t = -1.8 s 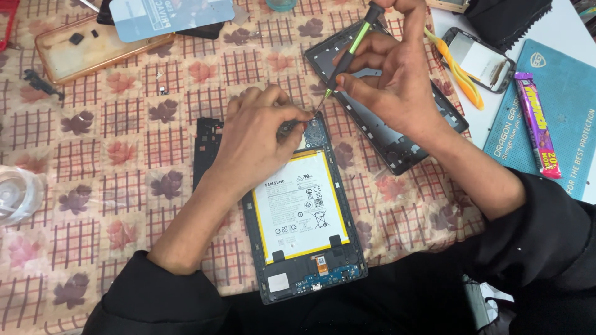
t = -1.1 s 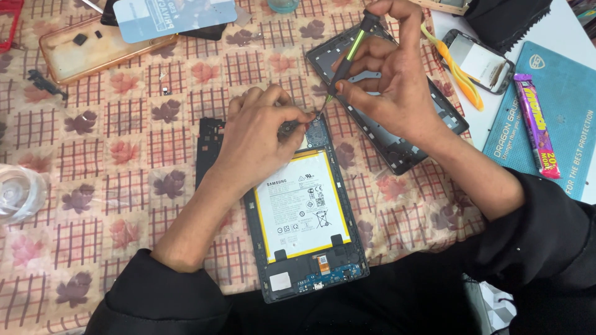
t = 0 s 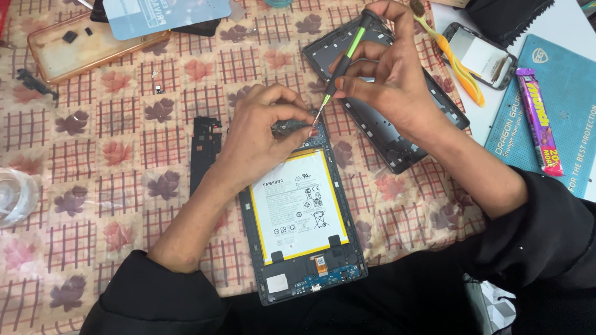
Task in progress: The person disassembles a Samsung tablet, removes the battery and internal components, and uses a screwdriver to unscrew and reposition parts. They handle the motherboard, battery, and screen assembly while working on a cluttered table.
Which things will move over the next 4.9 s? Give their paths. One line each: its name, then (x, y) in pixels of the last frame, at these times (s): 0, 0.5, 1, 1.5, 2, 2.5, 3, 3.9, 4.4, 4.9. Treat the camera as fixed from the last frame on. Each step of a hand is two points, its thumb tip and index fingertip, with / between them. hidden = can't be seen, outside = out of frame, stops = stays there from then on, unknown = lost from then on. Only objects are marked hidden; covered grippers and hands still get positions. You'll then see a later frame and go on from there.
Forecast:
green and black screwdriver: (346, 61) (347, 59) (347, 58) (345, 60) (351, 58) (350, 57) (347, 58) (346, 60) (335, 68) (327, 73)
left hand: (314, 135)/(310, 127) (314, 136)/(307, 131) (315, 134)/(309, 128) (314, 134)/(309, 128) (312, 128)/(312, 123) (318, 140)/(313, 126) (296, 122)/(308, 114) (298, 122)/(308, 115) (299, 123)/(307, 117) (307, 130)/(306, 121)
right hand: (341, 80)/(373, 21) (341, 79)/(378, 10) (340, 82)/(379, 6) (338, 82)/(378, 2) (347, 83)/outside (343, 82)/outside (341, 81)/(381, 11) (342, 83)/(378, 15) (333, 93)/(359, 25) (321, 93)/(348, 36)

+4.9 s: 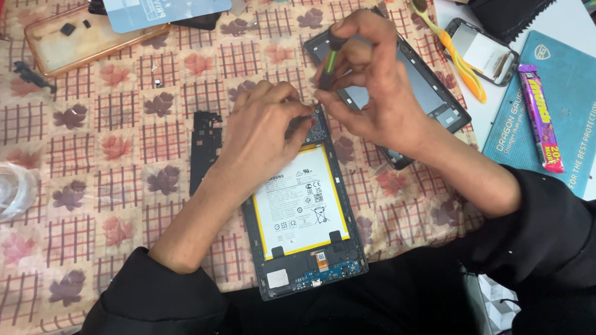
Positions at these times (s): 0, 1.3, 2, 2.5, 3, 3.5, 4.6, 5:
green and black screwdriver: (330, 68) (314, 71) (345, 57) (387, 26) (385, 29) (392, 30) (341, 59) (329, 80)
opened Samsung tablet with white battery: (297, 206) (297, 206) (297, 206) (297, 206) (297, 206) (295, 202) (315, 210) (314, 210)
left hand: (308, 126)/(307, 117) (303, 130)/(302, 123) (297, 122)/(302, 112) (269, 108)/(286, 99) (274, 122)/(284, 106) (239, 142)/(250, 115) (284, 132)/(309, 112) (291, 132)/(307, 114)
right hand: (323, 89)/(351, 31) (314, 82)/(330, 31) (332, 61)/(379, 3) outside outside/(395, 0) (388, 47)/(424, 2) (333, 81)/(376, 10) (322, 103)/(355, 35)

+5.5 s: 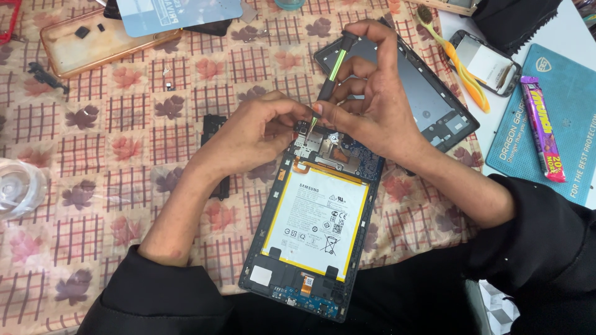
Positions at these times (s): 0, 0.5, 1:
left hand: (294, 137)/(308, 119) (302, 147)/(309, 121) (298, 145)/(309, 116)

